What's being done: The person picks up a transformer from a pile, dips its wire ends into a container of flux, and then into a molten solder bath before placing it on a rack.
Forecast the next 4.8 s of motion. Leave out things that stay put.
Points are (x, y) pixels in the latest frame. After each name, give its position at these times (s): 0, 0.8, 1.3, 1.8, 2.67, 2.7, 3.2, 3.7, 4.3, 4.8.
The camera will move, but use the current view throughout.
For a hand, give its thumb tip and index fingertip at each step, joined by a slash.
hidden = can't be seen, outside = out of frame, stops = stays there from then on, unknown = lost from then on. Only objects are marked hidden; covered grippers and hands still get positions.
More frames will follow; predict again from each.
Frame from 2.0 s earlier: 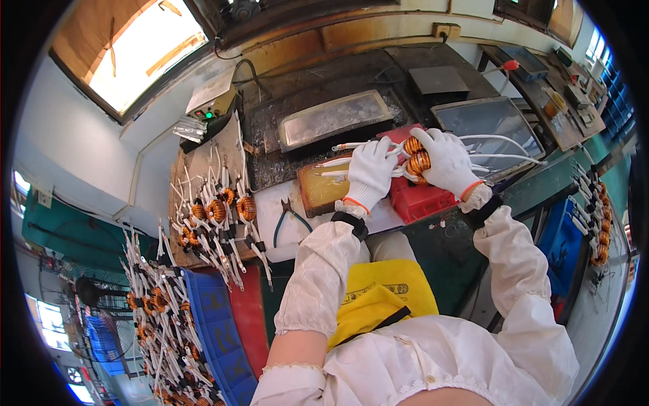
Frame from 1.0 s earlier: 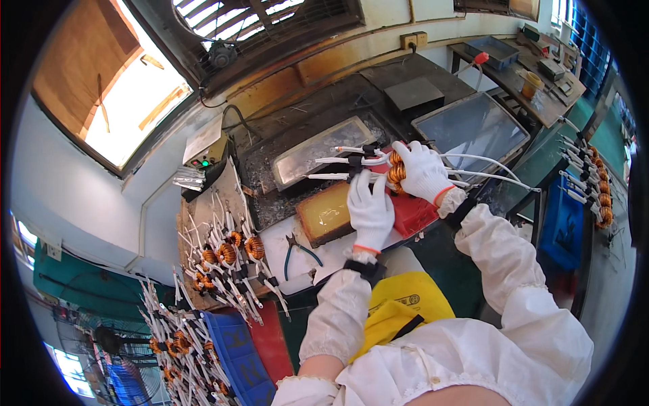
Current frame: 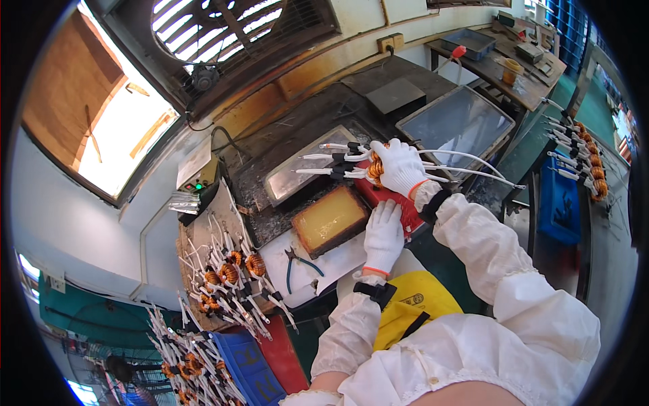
copper toroidal transformer with white leads: (377, 157) (382, 147) (375, 143) (367, 146) hidden hidden hidden hidden hidden hidden
copper toroidal transformer with white leads: (375, 173) (382, 162) (375, 160) (365, 159) (359, 162) (358, 162) (378, 161) (353, 165) (374, 162) (345, 166)
left hand: (396, 222)/(397, 205) (372, 193)/(370, 181) (366, 158)/(380, 146) (364, 158)/(376, 146) (362, 164)/(370, 156) (361, 165)/(369, 156) (383, 168)/(392, 161) (371, 189)/(381, 188) (383, 179)/(400, 181) (358, 178)/(371, 175)
right hand: (379, 169)/(377, 148) (388, 161)/(381, 137) (376, 156)/(376, 138) (369, 155)/(370, 138) (365, 154)/(366, 140) (363, 154)/(364, 140) (383, 150)/(386, 139) (360, 148)/(360, 141) (380, 148)/(383, 141) (352, 152)/(355, 142)

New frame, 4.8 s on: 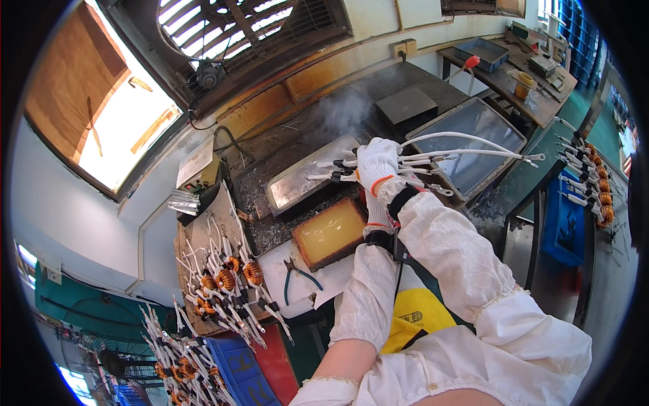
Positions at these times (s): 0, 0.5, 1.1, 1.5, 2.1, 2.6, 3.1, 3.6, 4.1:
copper toroidal transformer with white leads: (359, 176) (366, 175) (367, 175) (368, 175) (377, 173) (366, 174) (368, 174) (376, 175) (389, 175)
left hand: (371, 188)/(384, 185) (382, 193)/(389, 190) (377, 189)/(390, 190) (378, 189)/(393, 193) (389, 187)/(399, 189) (378, 195)/(392, 196) (378, 189)/(390, 185) (380, 183)/(391, 176) (386, 175)/(403, 169)
right hand: (368, 162)/(371, 152) (375, 161)/(378, 151) (376, 161)/(379, 151) (377, 162)/(380, 152) (386, 160)/(390, 151) (376, 161)/(379, 151) (377, 162)/(380, 154) (384, 166)/(389, 153) (394, 177)/(401, 154)

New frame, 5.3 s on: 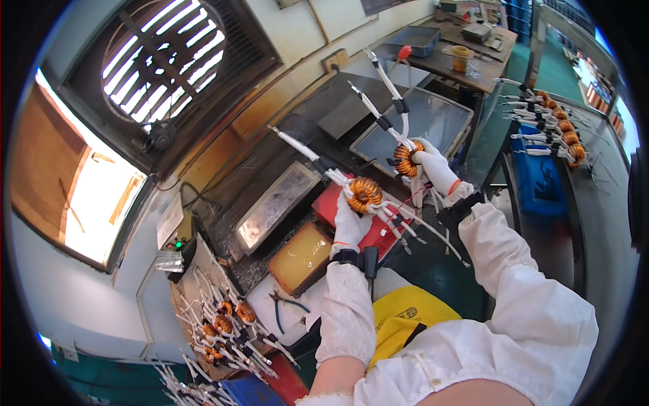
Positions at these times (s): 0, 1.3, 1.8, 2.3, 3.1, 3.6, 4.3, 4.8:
copper toroidal transformer with white leads: (408, 158) (464, 176) (505, 171) (584, 184) (583, 188) (570, 150) (580, 171) (580, 171)
copper toroidal transformer with white leads: (363, 195) (356, 195) (351, 195) (345, 193) (345, 193) (350, 197) (368, 190) (368, 191)
left hand: (371, 207)/(355, 186) (336, 189)/(348, 181) (365, 208)/(341, 184) (339, 190)/(339, 180) (329, 186)/(341, 180) (360, 209)/(339, 186) (347, 186)/(356, 177) (339, 188)/(355, 182)
right hand: (415, 158)/(406, 142) (472, 179)/(465, 162) (509, 174)/(507, 155) (586, 181)/(587, 171) (572, 178)/(593, 180) (566, 154)/(578, 146) (547, 137)/(551, 122) (370, 191)/(374, 171)

